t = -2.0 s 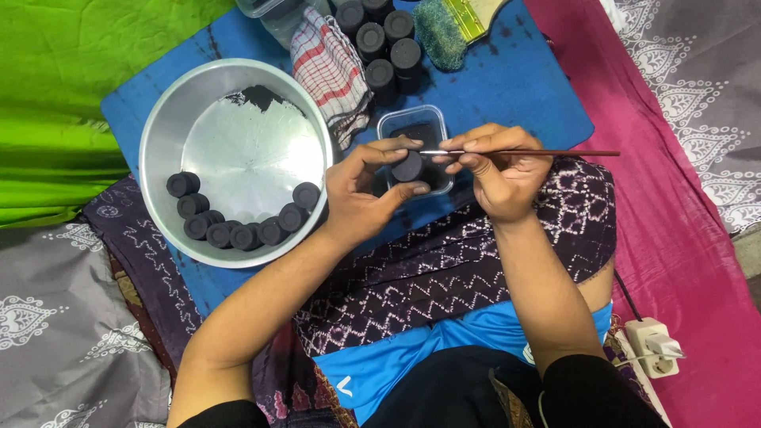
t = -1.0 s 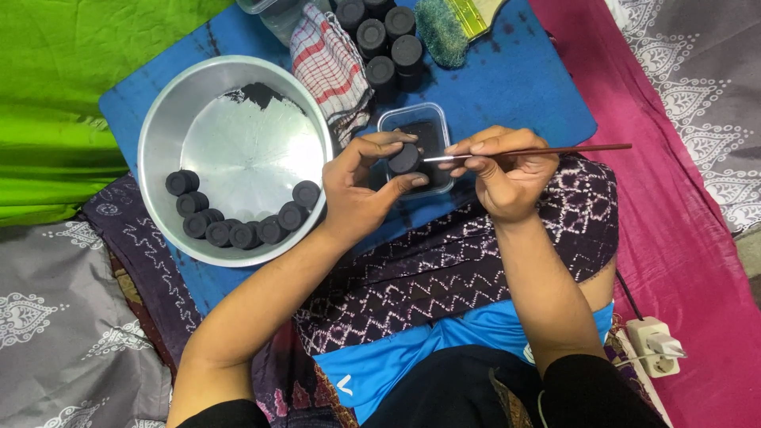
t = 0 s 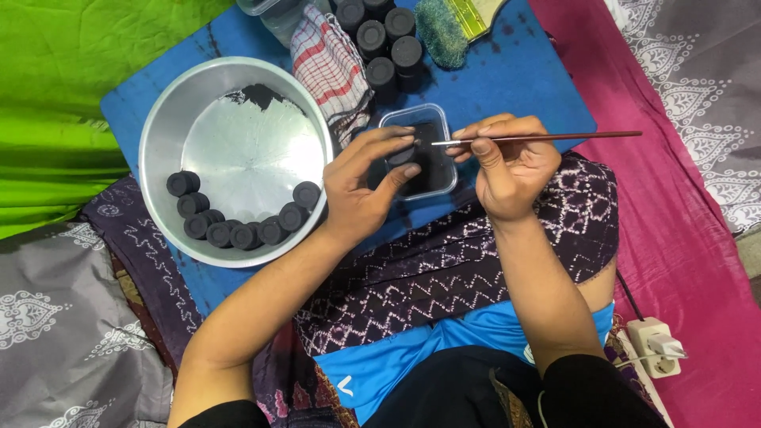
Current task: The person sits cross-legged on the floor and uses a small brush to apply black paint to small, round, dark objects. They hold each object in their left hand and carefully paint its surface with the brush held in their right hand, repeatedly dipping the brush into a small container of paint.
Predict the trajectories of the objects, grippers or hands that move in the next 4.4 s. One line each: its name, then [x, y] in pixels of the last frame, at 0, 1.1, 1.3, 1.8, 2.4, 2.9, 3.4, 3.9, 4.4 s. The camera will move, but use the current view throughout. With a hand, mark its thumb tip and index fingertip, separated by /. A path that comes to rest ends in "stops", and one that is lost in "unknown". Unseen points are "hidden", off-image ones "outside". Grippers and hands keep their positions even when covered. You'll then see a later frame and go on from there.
thin red-handled paintbrush: [534, 138] [542, 139] [545, 140] [528, 148] stops
left hand: [419, 164]/[410, 138] [412, 157]/[417, 132] [418, 157]/[410, 121] [425, 169]/[422, 143] stops
right hand: [480, 135]/[486, 135] [492, 133]/[499, 134] [494, 135]/[501, 134] [470, 155]/[478, 151] [473, 150]/[479, 147] [472, 153]/[478, 150] stops

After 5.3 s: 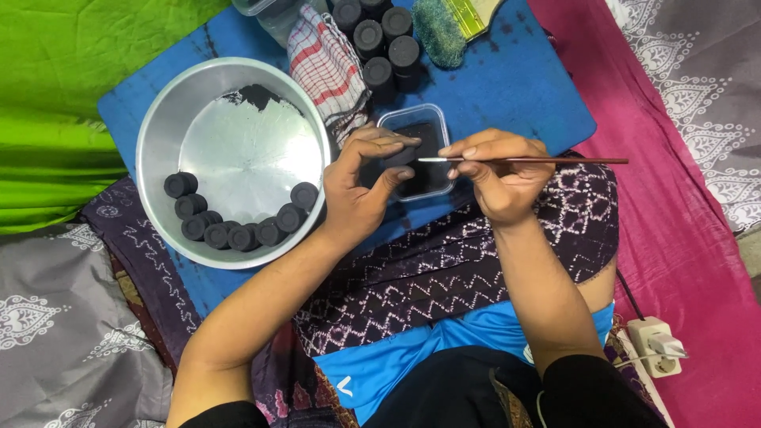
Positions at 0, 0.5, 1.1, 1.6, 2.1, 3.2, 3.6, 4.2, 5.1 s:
black round charcoal briquette: [400, 158] [401, 162] [403, 157] [408, 159] [410, 162] stops
thin red-handled paintbrush: [522, 159] [521, 159] [514, 170] [512, 173] [516, 166] [519, 166] [520, 169] [526, 161] [517, 171]
left hand: [416, 164]/[405, 146] [417, 169]/[402, 158] [407, 169]/[402, 143] [423, 178]/[405, 141] stops
right hand: [462, 165]/[470, 160] [462, 160]/[470, 154] [456, 168]/[463, 162] [450, 173]/[457, 169] [458, 167]/[462, 163] [453, 172]/[455, 169] [455, 168]/[457, 165] [458, 163]/[457, 161] [452, 179]/[451, 174]

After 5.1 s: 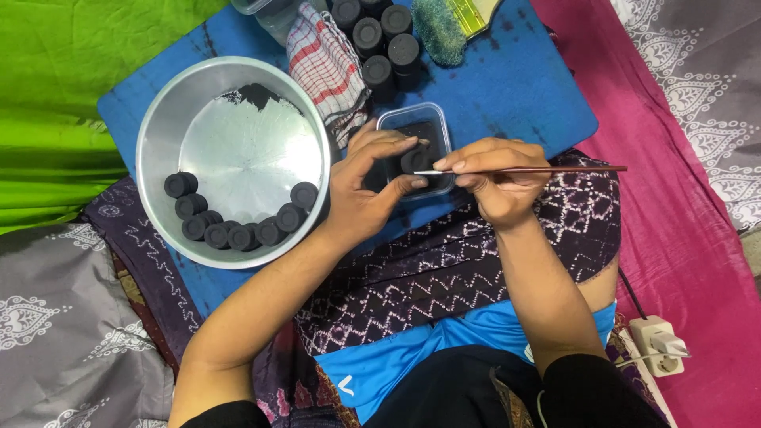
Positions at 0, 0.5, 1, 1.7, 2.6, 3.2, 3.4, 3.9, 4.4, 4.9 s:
thin red-handled paintbrush: [520, 170] [519, 166] [520, 165] [525, 166] [522, 166] [535, 158] [529, 161] [525, 165] [527, 160] [530, 160]
right hand: [453, 178]/[453, 172] [456, 169]/[456, 166] [456, 166]/[456, 164] [460, 166]/[460, 163] [459, 163]/[459, 160] [469, 158]/[467, 159] [460, 164]/[461, 163] [456, 167]/[456, 164] [461, 165]/[460, 163] [464, 166]/[463, 164]

